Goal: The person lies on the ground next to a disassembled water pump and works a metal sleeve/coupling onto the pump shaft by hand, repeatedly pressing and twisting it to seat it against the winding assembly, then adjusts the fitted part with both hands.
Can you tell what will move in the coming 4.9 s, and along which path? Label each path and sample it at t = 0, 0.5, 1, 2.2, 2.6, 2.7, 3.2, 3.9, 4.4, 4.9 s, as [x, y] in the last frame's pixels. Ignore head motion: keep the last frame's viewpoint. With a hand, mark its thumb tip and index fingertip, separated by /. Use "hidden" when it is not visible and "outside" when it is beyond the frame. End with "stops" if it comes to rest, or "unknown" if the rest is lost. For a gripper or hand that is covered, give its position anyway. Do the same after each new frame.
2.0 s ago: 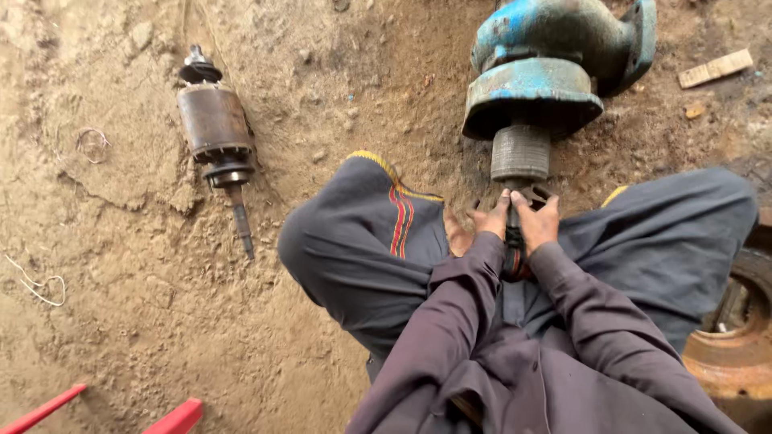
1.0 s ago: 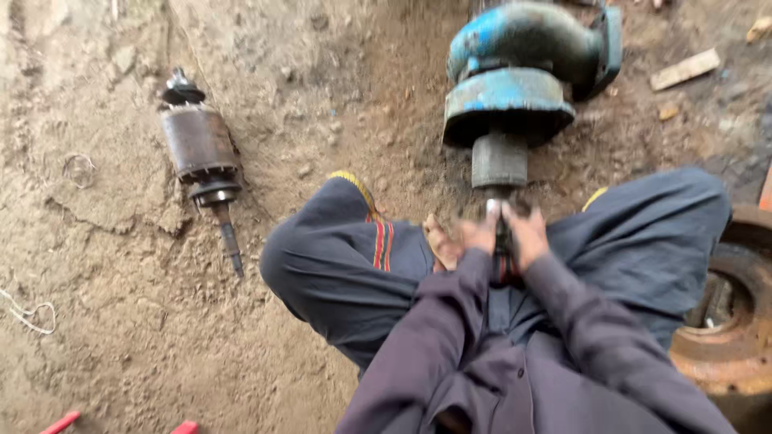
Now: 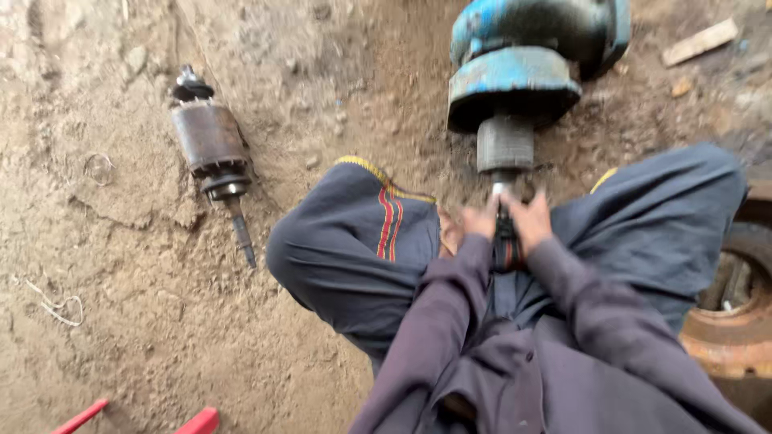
small dark piece of sandpaper: [511, 201] [514, 212] [514, 192] [504, 202] [500, 196] [504, 217] [501, 209] hidden hidden hidden
left hand: [501, 190]/[453, 195] [503, 188]/[457, 189] [504, 180]/[461, 183] [518, 196]/[467, 181] [502, 184]/[467, 184] [508, 186]/[480, 179] [500, 182]/[465, 185] [501, 179]/[484, 178] [509, 183]/[460, 187] [508, 186]/[459, 187]
right hand: [504, 195]/[524, 182] [506, 194]/[524, 182] [511, 185]/[526, 177] [496, 230]/[511, 193] [491, 231]/[505, 193] [490, 237]/[506, 198] [490, 232]/[501, 197] [495, 230]/[502, 192] [497, 235]/[509, 191] [499, 238]/[511, 195]

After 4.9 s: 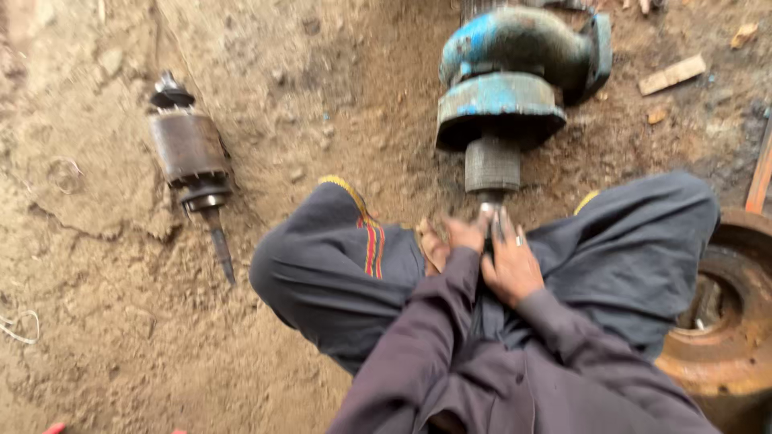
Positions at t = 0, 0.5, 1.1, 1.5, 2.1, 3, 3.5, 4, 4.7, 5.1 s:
small dark piece of sandpaper: hidden [490, 225] [489, 215] [490, 223] [492, 219] [494, 213] [492, 214] [495, 212] [495, 238] [506, 227]
left hand: [493, 203]/[445, 203] [492, 200]/[445, 200] [490, 201]/[441, 205] [490, 201]/[444, 198] [491, 202]/[443, 197] [497, 200]/[441, 204] [495, 198]/[442, 201] [496, 200]/[445, 201] [490, 217]/[480, 216] [480, 215]/[468, 211]
right hand: [484, 255]/[496, 213] [485, 259]/[497, 216] [479, 252]/[495, 209] [476, 252]/[498, 208] [474, 256]/[498, 208] [488, 261]/[504, 211] [487, 261]/[500, 210] [488, 262]/[502, 213] [499, 260]/[505, 228] [506, 223]/[509, 219]

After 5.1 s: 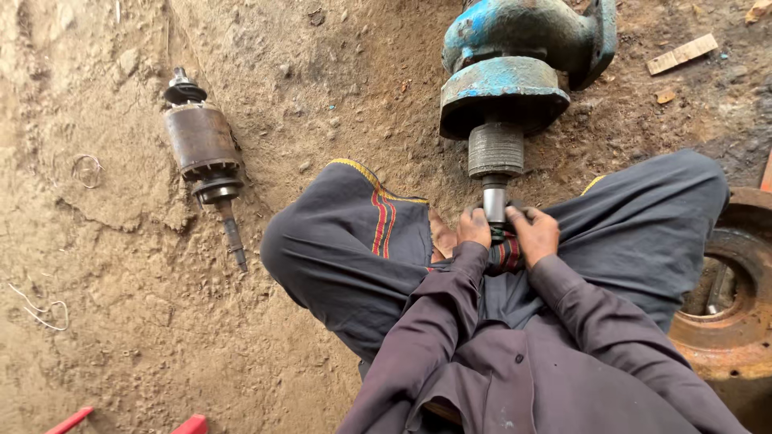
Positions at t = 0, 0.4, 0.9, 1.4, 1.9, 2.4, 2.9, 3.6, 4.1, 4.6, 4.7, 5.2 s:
small dark piece of sandpaper: [514, 215] [550, 212] [536, 209] [491, 218] [497, 207] hidden hidden hidden hidden hidden hidden hidden
left hand: [487, 203]/[475, 200] [513, 200]/[487, 203] [499, 190]/[482, 202] [493, 205]/[487, 207] [498, 194]/[497, 209] [503, 194]/[495, 213] [501, 195]/[497, 208] [504, 191]/[488, 204] [504, 195]/[490, 209] [506, 196]/[492, 209] [505, 196]/[493, 209] [502, 191]/[495, 202]
right hand: [513, 211]/[516, 207] [553, 206]/[548, 205] [532, 208]/[541, 200] [499, 230]/[499, 208] [492, 244]/[503, 201] [499, 244]/[507, 201] [495, 244]/[505, 200] [497, 248]/[509, 202] [497, 247]/[511, 204] [498, 247]/[513, 201] [498, 245]/[512, 199] [497, 244]/[507, 198]

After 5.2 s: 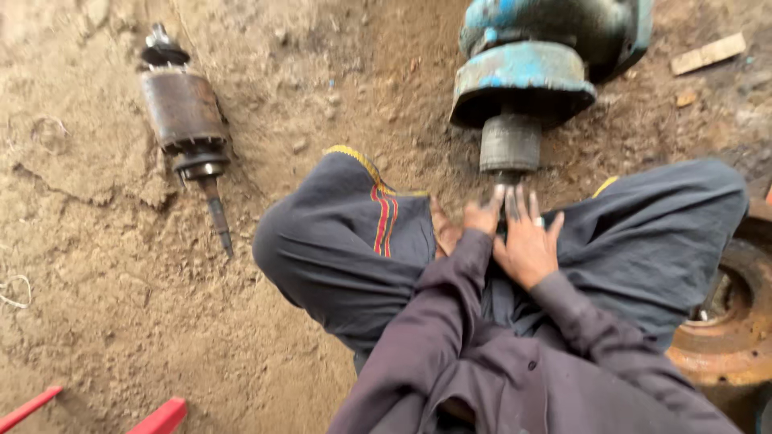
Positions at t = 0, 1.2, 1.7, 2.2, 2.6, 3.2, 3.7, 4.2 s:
small dark piece of sandpaper: hidden hidden hidden hidden hidden [511, 212] [512, 213] [501, 197]
left hand: [504, 185]/[495, 194] [505, 181]/[500, 206] [507, 184]/[497, 202] [508, 182]/[491, 196] [511, 187]/[494, 200] [515, 195]/[497, 210] [514, 197]/[492, 212] [507, 189]/[493, 201]
right hand: [496, 239]/[510, 192] [497, 239]/[505, 193] [499, 237]/[509, 192] [501, 234]/[513, 190] [502, 233]/[519, 190] [506, 242]/[521, 202] [506, 244]/[521, 205] [502, 239]/[517, 195]

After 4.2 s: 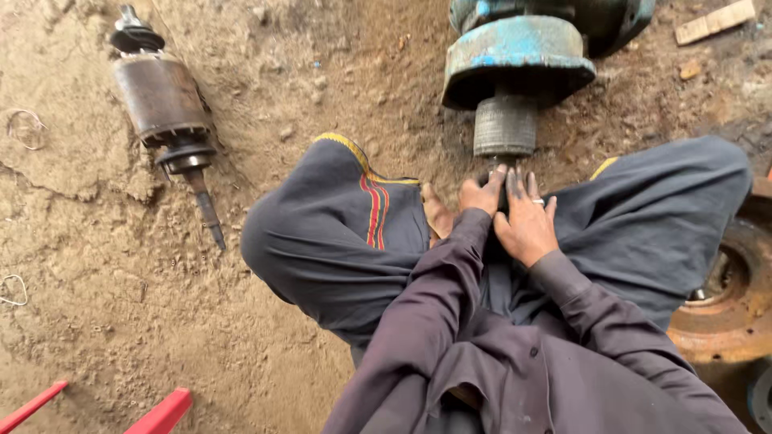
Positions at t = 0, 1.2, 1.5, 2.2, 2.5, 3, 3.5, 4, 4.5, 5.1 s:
left hand: [503, 170]/[489, 182] [502, 169]/[493, 177] [503, 168]/[486, 189] [500, 170]/[500, 182] [502, 169]/[501, 182] [502, 180]/[497, 196] [507, 163]/[499, 181] stops

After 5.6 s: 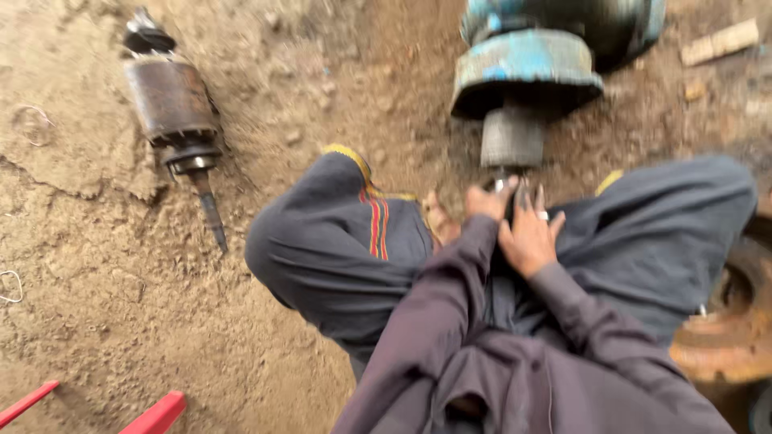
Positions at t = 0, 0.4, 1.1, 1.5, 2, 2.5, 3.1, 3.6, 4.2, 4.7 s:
left hand: [513, 187]/[496, 193] [508, 190]/[489, 193] [517, 192]/[488, 193] [508, 189]/[483, 189] [501, 184]/[483, 181] [502, 184]/[490, 192] [509, 183]/[504, 192] [515, 195]/[513, 188] [529, 210]/[516, 183] [528, 207]/[513, 191]
right hand: [500, 233]/[521, 195] [495, 236]/[516, 191] [504, 233]/[516, 202] [499, 229]/[516, 192] [493, 241]/[505, 195] [498, 239]/[507, 195] [515, 231]/[510, 191] [525, 232]/[513, 195] [521, 236]/[520, 199] [530, 236]/[527, 201]

